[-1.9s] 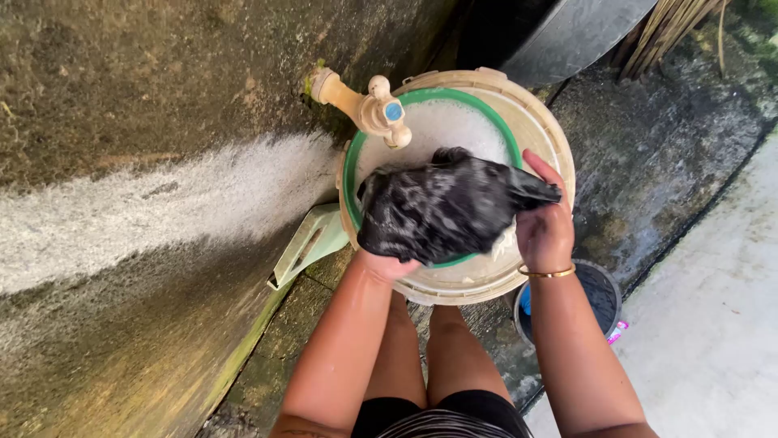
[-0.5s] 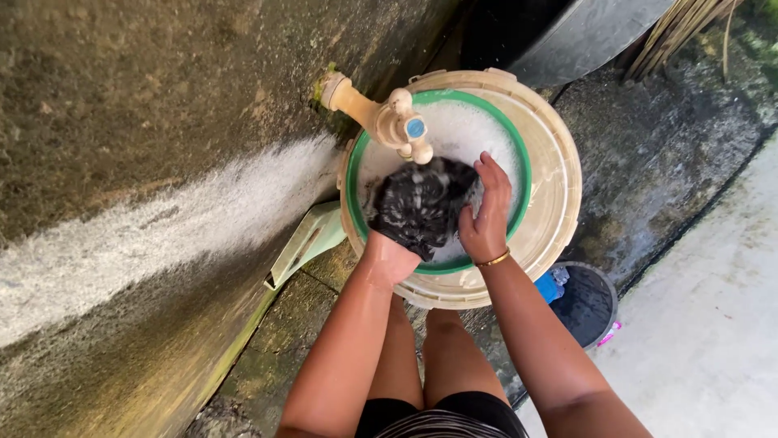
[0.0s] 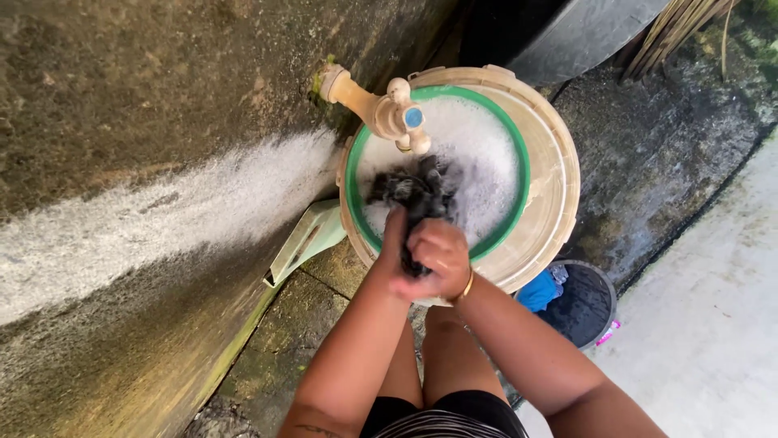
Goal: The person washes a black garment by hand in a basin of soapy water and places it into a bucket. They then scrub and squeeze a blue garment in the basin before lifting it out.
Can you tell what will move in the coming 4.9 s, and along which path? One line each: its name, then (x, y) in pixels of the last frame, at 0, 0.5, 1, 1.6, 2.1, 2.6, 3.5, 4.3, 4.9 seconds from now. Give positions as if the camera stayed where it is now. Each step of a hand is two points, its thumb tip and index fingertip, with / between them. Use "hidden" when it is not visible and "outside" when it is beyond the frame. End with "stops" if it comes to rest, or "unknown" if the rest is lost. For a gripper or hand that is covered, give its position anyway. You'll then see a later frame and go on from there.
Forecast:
black garment: (419, 204) (406, 204) (415, 205) (413, 197) (435, 205) (428, 197) (429, 191) (440, 203) (433, 200)
left hand: (418, 216)/(428, 218) (384, 181)/(419, 172) (414, 189)/(428, 189) (399, 214)/(411, 211) (411, 198)/(436, 194) (406, 215)/(428, 212) (438, 189)/(445, 195) (436, 208)/(445, 213) (371, 184)/(427, 173)
right hand: (403, 277)/(425, 255) (439, 199)/(432, 175) (428, 186)/(446, 191) (417, 292)/(435, 268) (464, 175)/(456, 137) (405, 258)/(433, 247) (434, 251)/(445, 247) (423, 254)/(440, 245) (465, 225)/(482, 204)

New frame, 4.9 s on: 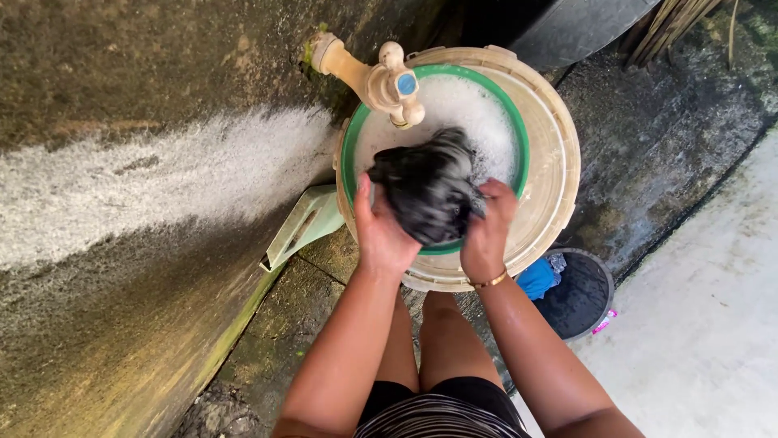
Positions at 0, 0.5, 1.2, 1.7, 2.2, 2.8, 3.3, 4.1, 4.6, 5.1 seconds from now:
black garment: (428, 189) (435, 194) (429, 176) (431, 195) (424, 185) (431, 195) (438, 202) (433, 179) (427, 202) (442, 186)
left hand: (364, 172)/(422, 161) (411, 182)/(436, 187) (431, 195)/(439, 203) (386, 175)/(443, 168) (433, 178)/(437, 183) (404, 180)/(423, 177) (413, 182)/(431, 192) (439, 181)/(449, 184) (381, 167)/(416, 161) (431, 183)/(442, 193)
right hand: (460, 215)/(478, 193) (476, 157)/(480, 154) (425, 225)/(432, 211) (451, 202)/(461, 172) (434, 210)/(440, 220) (423, 236)/(426, 219) (452, 188)/(452, 178) (427, 221)/(429, 225) (456, 201)/(446, 182) (432, 218)/(446, 222)

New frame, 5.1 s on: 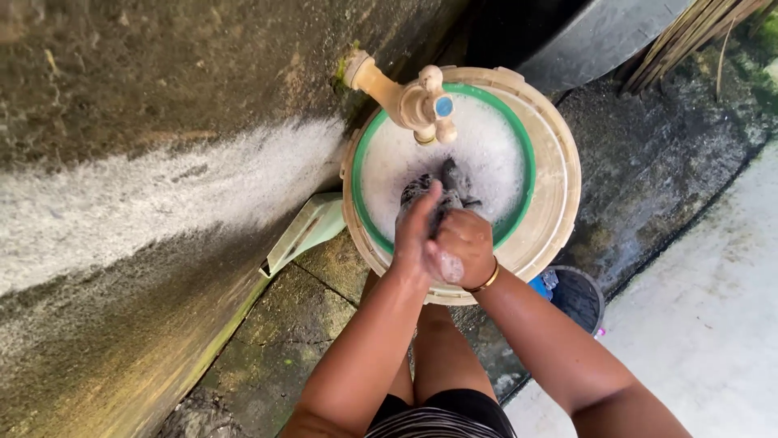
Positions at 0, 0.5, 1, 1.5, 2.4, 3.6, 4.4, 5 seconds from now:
black garment: (440, 198) (424, 208) (440, 195) (435, 208) (423, 218) (429, 200) (414, 204) (427, 191)
left hand: (429, 194)/(439, 205) (383, 183)/(421, 176) (422, 188)/(441, 193) (391, 180)/(441, 177) (388, 194)/(414, 195) (416, 192)/(423, 191) (365, 177)/(407, 167) (388, 180)/(418, 180)
right hand: (429, 229)/(443, 233) (443, 217)/(457, 191) (428, 221)/(446, 231) (471, 203)/(476, 191) (429, 265)/(428, 230) (415, 220)/(415, 220) (453, 221)/(461, 208) (469, 187)/(477, 177)

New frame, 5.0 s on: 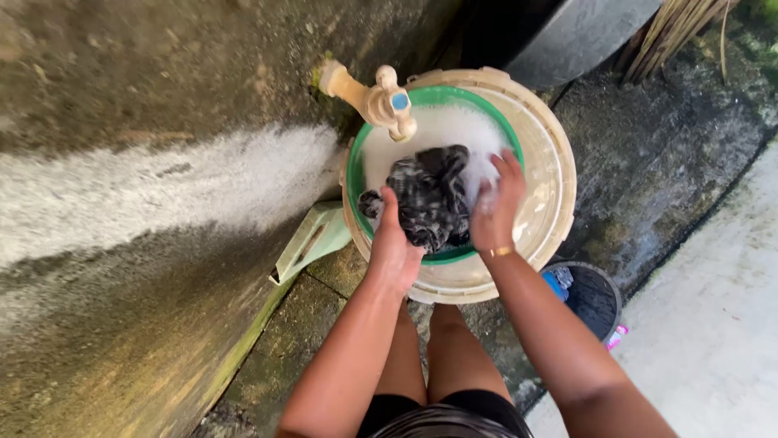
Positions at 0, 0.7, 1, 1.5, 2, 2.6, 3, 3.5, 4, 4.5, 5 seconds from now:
black garment: (425, 197) (427, 214) (426, 211) (436, 208) (418, 225) (420, 208) (418, 215) (422, 226) (435, 215) (428, 201) (421, 215)
left hand: (386, 189)/(418, 188) (435, 204)/(442, 209) (383, 195)/(431, 188) (421, 211)/(441, 188) (390, 196)/(417, 189) (410, 197)/(423, 206) (374, 186)/(412, 178) (413, 198)/(425, 201) (366, 184)/(419, 168) (425, 203)/(439, 200) (392, 191)/(416, 183)
right hand: (468, 191)/(476, 181) (435, 207)/(449, 219) (485, 197)/(487, 174) (479, 215)/(481, 192) (474, 220)/(465, 192) (405, 241)/(423, 244) (439, 213)/(446, 179) (415, 217)/(433, 220) (459, 211)/(462, 179) (421, 225)/(432, 230) (459, 218)/(453, 196)

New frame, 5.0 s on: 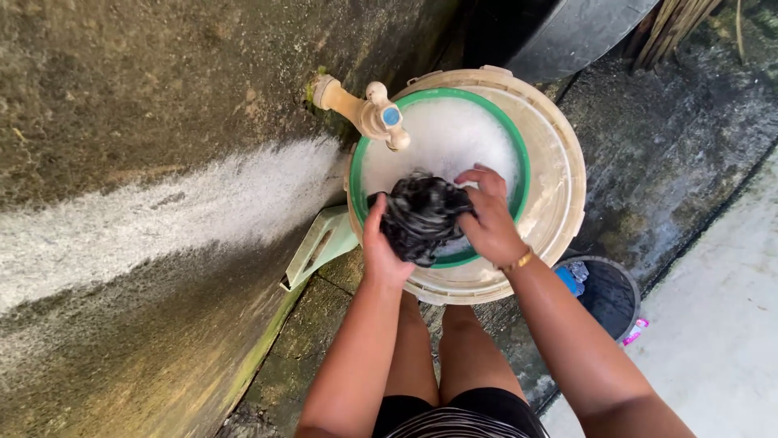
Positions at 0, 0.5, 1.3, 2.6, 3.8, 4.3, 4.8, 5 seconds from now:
black garment: (423, 217) (429, 203) (433, 205) (401, 223) (422, 209) (405, 203) (420, 215) (407, 216)
left hand: (393, 194)/(418, 185) (413, 201)/(425, 206) (396, 223)/(408, 209) (381, 188)/(400, 177) (414, 182)/(424, 172) (370, 186)/(407, 173) (402, 185)/(424, 175) (374, 202)/(401, 181)
right hand: (462, 219)/(455, 197) (412, 231)/(430, 234) (479, 205)/(478, 184) (460, 216)/(446, 210) (452, 187)/(465, 191) (420, 250)/(438, 232) (459, 209)/(456, 162) (454, 212)/(443, 185)

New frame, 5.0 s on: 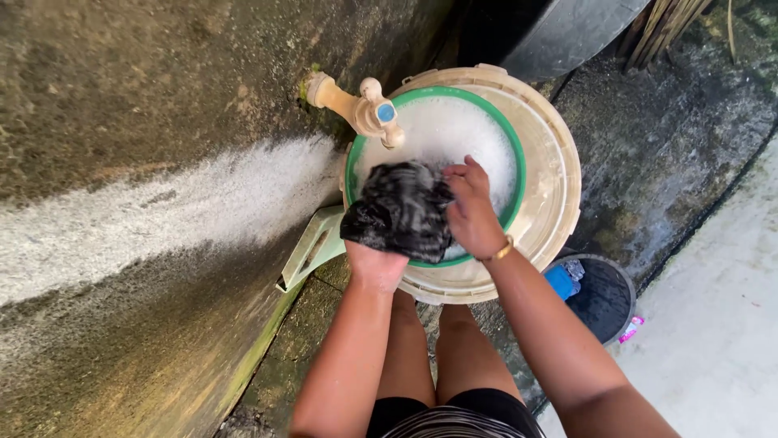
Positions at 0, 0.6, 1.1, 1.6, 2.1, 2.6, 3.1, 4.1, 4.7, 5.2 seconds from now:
black garment: (401, 213) (424, 204) (402, 203) (412, 212) (418, 219) (421, 209) (424, 200) (426, 210) (426, 199) (421, 208)
left hand: (368, 198)/(395, 178) (392, 216)/(420, 230) (343, 204)/(389, 181) (416, 199)/(403, 201) (402, 208)/(421, 197) (423, 214)/(421, 198) (423, 202)/(435, 194) (410, 193)/(442, 198) (392, 182)/(443, 179) (410, 203)/(432, 206)
right hand: (448, 209)/(438, 182) (401, 254)/(432, 251) (434, 227)/(432, 214) (441, 227)/(442, 210) (406, 267)/(419, 253) (446, 204)/(445, 174) (399, 241)/(426, 239) (422, 276)/(433, 258) (465, 215)/(470, 180) (383, 274)/(423, 261)

